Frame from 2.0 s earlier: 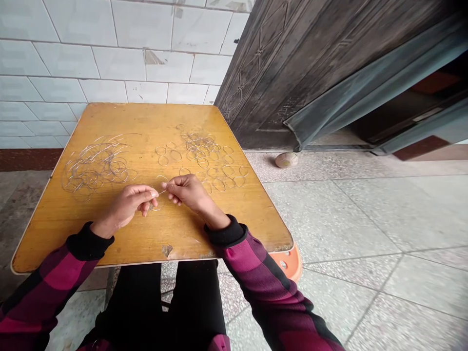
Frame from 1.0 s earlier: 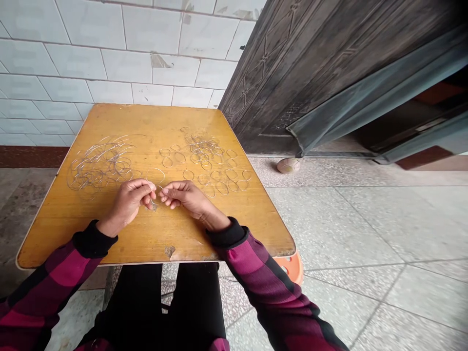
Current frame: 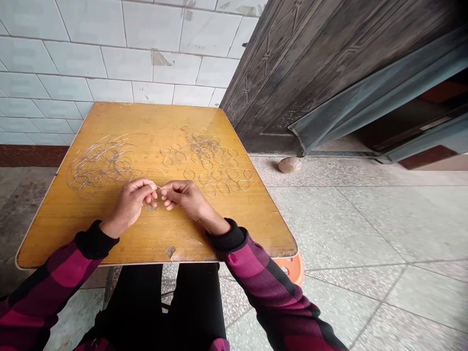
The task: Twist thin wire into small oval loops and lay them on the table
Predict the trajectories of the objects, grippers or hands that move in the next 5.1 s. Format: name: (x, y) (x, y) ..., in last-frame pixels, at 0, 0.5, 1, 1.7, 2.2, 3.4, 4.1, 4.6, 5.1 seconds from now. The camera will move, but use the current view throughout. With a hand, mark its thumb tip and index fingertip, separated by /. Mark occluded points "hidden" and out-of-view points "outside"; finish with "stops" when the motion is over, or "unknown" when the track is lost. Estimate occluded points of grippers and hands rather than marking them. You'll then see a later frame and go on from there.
thin silver wire: (159, 190) (161, 191) (160, 189) (162, 189) (163, 190) (177, 179) (180, 176) stops
left hand: (157, 187)/(155, 193) (159, 187)/(158, 193) (156, 188)/(156, 192) (158, 187)/(159, 187) (151, 185)/(146, 164) (148, 188)/(150, 173) (136, 179)/(136, 167) (105, 178)/(109, 179) unknown
right hand: (159, 191)/(160, 195) (160, 191)/(162, 196) (159, 189)/(160, 193) (163, 187)/(164, 192) (165, 187)/(168, 192) (182, 183)/(180, 185) (173, 190)/(170, 191) (169, 192)/(167, 194) (166, 195)/(163, 198)

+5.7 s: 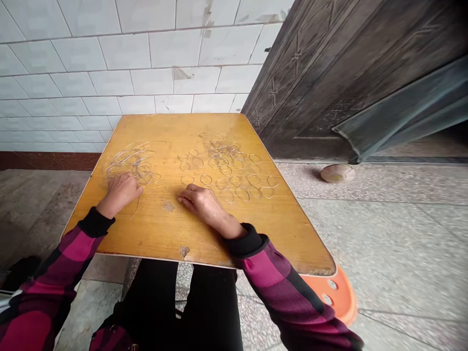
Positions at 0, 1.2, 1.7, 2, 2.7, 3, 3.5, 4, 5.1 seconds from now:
thin silver wire: hidden hidden (128, 144) (182, 172) (184, 176) (182, 174) (181, 186) (179, 192) (182, 188)
right hand: (181, 198)/(179, 201) (181, 198)/(180, 202) (180, 197)/(178, 200) (179, 194)/(176, 188) (189, 181)/(187, 184) (188, 180)/(186, 184) (184, 186)/(179, 184) (181, 190)/(180, 195) (188, 181)/(184, 181)

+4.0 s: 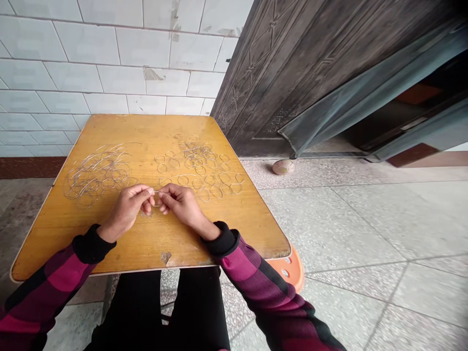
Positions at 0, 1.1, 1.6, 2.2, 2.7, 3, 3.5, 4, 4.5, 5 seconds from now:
thin silver wire: (156, 196) (160, 191) (161, 191) (154, 189) (150, 186) (149, 189) (152, 197) (156, 200) stops
left hand: (154, 190)/(153, 198) (154, 192)/(154, 200) (160, 194)/(163, 196) (152, 186)/(152, 187) (147, 182)/(142, 182) (146, 182)/(141, 183) (148, 188)/(148, 190) (151, 195)/(153, 203) (152, 199)/(155, 209) (155, 204)/(155, 211)
right hand: (159, 194)/(158, 199) (165, 184)/(162, 185) (162, 186)/(158, 182) (159, 191)/(152, 186) (156, 197)/(147, 188) (155, 204)/(148, 199) (164, 206)/(157, 205) (168, 197)/(157, 183) (167, 201)/(160, 199) (165, 205)/(162, 207)

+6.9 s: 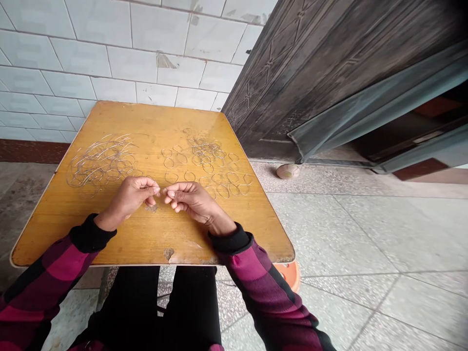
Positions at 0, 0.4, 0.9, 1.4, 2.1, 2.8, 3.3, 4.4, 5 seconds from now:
left hand: (160, 189)/(158, 194) (164, 189)/(158, 192) (164, 190)/(161, 194) (166, 193)/(165, 195) (166, 199)/(163, 206) (159, 183)/(156, 190) (160, 184)/(159, 190) (156, 178)/(153, 184) (160, 186)/(159, 190)
right hand: (167, 194)/(164, 193) (170, 194)/(164, 190) (170, 188)/(166, 189) (175, 180)/(175, 186) (175, 182)/(173, 181) (163, 187)/(164, 193) (162, 188)/(161, 193) (161, 187)/(162, 188) (164, 187)/(165, 189)

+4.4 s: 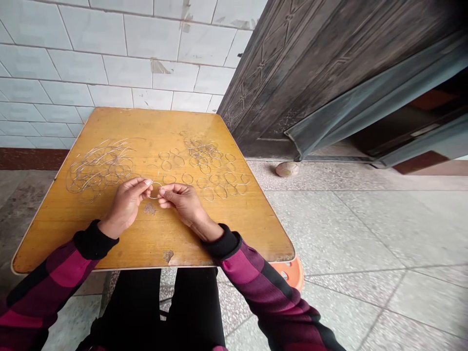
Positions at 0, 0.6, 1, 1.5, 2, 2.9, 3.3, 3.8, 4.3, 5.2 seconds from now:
thin silver wire: (155, 191) (159, 191) (160, 188) (205, 202) (208, 209) (204, 210) (206, 209) (206, 209) (206, 209) hidden
thin silver wire: hidden hidden hidden hidden hidden hidden (113, 204) (120, 193) (112, 198) (163, 205)
left hand: (153, 182)/(151, 187) (157, 189)/(157, 193) (156, 188)/(156, 189) (155, 186)/(155, 185) (153, 186)/(153, 184) (157, 191)/(157, 190) (109, 162)/(110, 159) (125, 186)/(126, 190) (105, 169)/(107, 171) (150, 200)/(158, 206)
right hand: (159, 190)/(160, 191) (161, 190)/(163, 192) (163, 188)/(164, 189) (210, 205)/(209, 207) (212, 216)/(215, 215) (196, 241)/(196, 214) (207, 236)/(209, 212) (215, 235)/(213, 220) (219, 232)/(216, 217) (184, 209)/(171, 213)

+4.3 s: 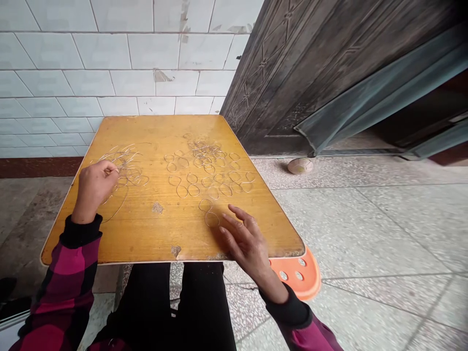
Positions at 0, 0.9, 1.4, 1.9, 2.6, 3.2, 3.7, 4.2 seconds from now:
thin silver wire: (124, 198) (169, 202) (175, 177) (180, 189) (176, 193) (176, 190) (188, 186) (173, 193)
left hand: (117, 173)/(118, 175) (157, 199)/(164, 203) (167, 195)/(170, 192) (173, 190)/(170, 189) (174, 191)/(173, 195) (170, 189)/(169, 197) (172, 196)/(173, 193) (173, 191)/(173, 194)
right hand: (224, 229)/(220, 214) (188, 206)/(177, 211) (185, 187)/(181, 191) (182, 191)/(180, 183) (179, 194)/(173, 191) (184, 186)/(178, 183) (188, 189)/(182, 182) (180, 203)/(172, 194)

